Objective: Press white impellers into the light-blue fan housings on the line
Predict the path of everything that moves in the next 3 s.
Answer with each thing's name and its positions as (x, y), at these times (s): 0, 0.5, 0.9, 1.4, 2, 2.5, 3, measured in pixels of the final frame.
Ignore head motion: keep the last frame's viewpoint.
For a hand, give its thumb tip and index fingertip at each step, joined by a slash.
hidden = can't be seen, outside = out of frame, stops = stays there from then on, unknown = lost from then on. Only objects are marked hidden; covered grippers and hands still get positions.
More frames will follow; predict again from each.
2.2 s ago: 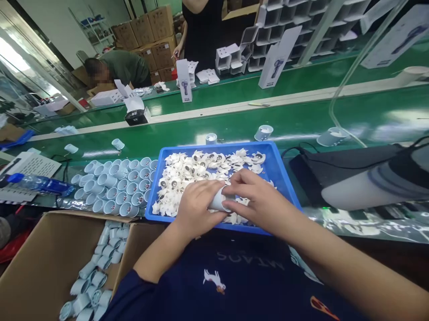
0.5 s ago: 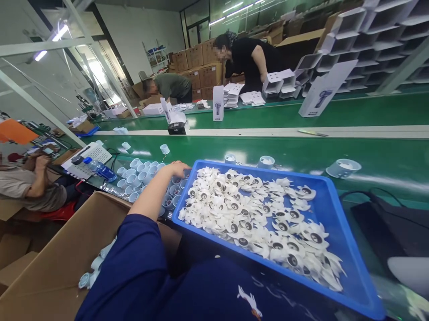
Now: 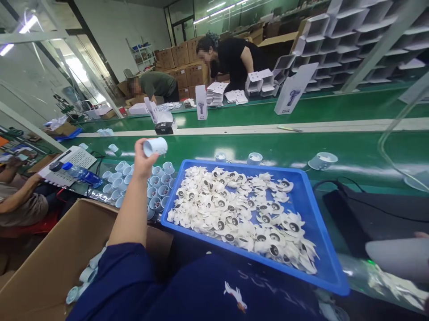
white dispenser bottle with green lid: (402, 259) outside outside outside outside stops
light-blue fan housing: (156, 146) (291, 236) (308, 248) (277, 221) (216, 194) (210, 195) (200, 185)
left hand: (162, 155)/(155, 140) (273, 257)/(269, 211) (310, 269)/(282, 239) (261, 241)/(259, 203) (215, 203)/(212, 187) (215, 201)/(210, 187) (203, 190)/(190, 176)

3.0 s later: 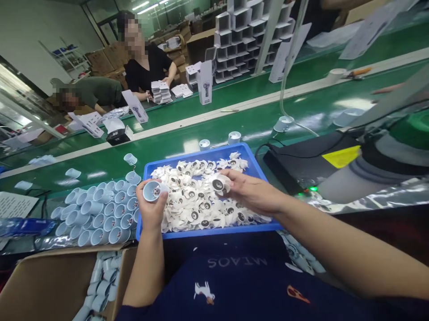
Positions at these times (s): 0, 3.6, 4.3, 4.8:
white dispenser bottle with green lid: (382, 165) (369, 169) (309, 185) (401, 161)
light-blue fan housing: (153, 191) (206, 144) stops
light-blue fan housing: hidden (214, 215) (237, 237) (183, 198)
left hand: (167, 192)/(152, 182) (226, 235)/(212, 200) (252, 241)/(239, 225) (196, 201)/(186, 183)
right hand: (219, 181)/(211, 180) (397, 134)/(288, 132) (299, 203)/(256, 185) (355, 163)/(350, 152)

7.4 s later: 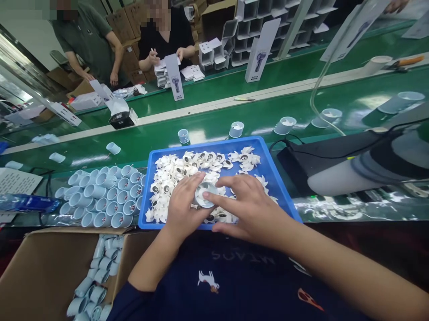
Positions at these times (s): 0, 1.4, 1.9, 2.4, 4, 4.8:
white dispenser bottle with green lid: (379, 168) (379, 168) (381, 185) hidden (394, 167) (394, 167)
light-blue fan housing: (206, 194) (177, 136) (184, 138) (200, 141) stops
light-blue fan housing: (184, 136) (184, 136) (187, 134) (197, 195) (152, 183) (181, 192)
left hand: (213, 201)/(205, 176) (183, 124)/(178, 117) (198, 130)/(194, 126) (209, 209)/(209, 182) (159, 183)/(148, 172) (188, 203)/(177, 176)

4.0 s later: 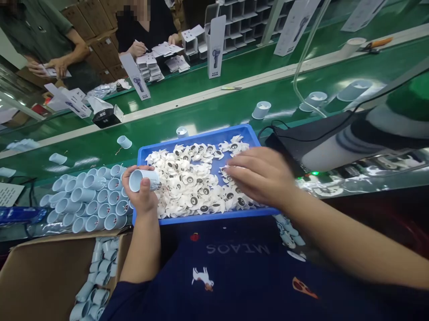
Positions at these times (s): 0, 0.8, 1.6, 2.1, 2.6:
white dispenser bottle with green lid: (375, 138) (375, 138) (375, 138) (375, 138) (356, 133)
light-blue fan housing: (143, 181) (172, 187) (211, 178) (180, 125) (188, 126)
light-blue fan housing: (124, 142) (124, 142) (124, 142) (124, 142) (134, 128)
left hand: (148, 179)/(136, 169) (180, 196)/(167, 170) (209, 194)/(202, 166) (178, 122)/(173, 119) (146, 131)/(141, 128)
right hand: (220, 173)/(219, 172) (217, 184)/(208, 183) (219, 198)/(210, 183) (282, 207)/(277, 210) (327, 145)/(350, 122)

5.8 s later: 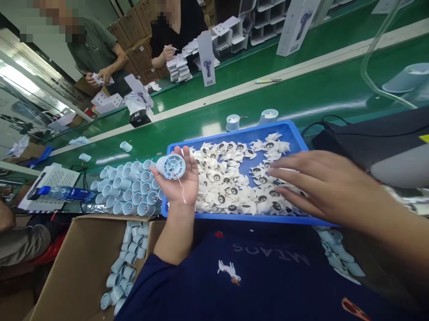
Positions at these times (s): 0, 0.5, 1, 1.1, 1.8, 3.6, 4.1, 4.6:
light-blue fan housing: (172, 166) (146, 187) (146, 191) (155, 185) (223, 185) (232, 119) stops
light-blue fan housing: hidden hidden hidden hidden hidden (137, 146) (126, 161) (245, 192)
left hand: (150, 165)/(180, 150) (127, 187)/(156, 158) (122, 193)/(157, 165) (133, 185)/(164, 167) (232, 197)/(223, 168) (159, 146)/(152, 142) (136, 168)/(121, 159) (255, 207)/(241, 177)
right hand: (281, 189)/(269, 176) (241, 158)/(228, 157) (245, 159)/(237, 154) (244, 157)/(239, 156) (254, 166)/(245, 165) unknown

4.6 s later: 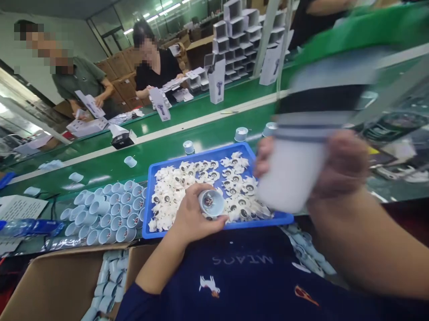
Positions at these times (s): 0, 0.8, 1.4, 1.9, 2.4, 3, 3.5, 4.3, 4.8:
white dispenser bottle with green lid: (318, 111) (266, 122) (309, 140) (341, 153) (341, 153) (341, 153) (341, 153) (341, 153) (327, 140)
light-blue fan housing: (212, 203) (224, 216) (158, 192) (154, 199) (176, 198) (202, 206) (198, 192) (190, 148) (190, 148)
light-blue fan housing: (130, 161) (130, 161) (130, 161) (130, 161) (130, 161) (130, 161) (130, 161) (149, 147) (159, 140)
white impeller: hidden hidden hidden hidden (220, 188) (219, 200) (197, 193) hidden hidden
left hand: (223, 216)/(208, 190) (245, 223)/(225, 211) (166, 193)/(153, 185) (168, 200)/(153, 189) (184, 209)/(175, 187) (216, 221)/(206, 193) (207, 204)/(198, 183) (174, 146)/(170, 143) (160, 144)/(156, 141)
right hand: (345, 133)/(279, 143) (234, 161)/(224, 145) unknown

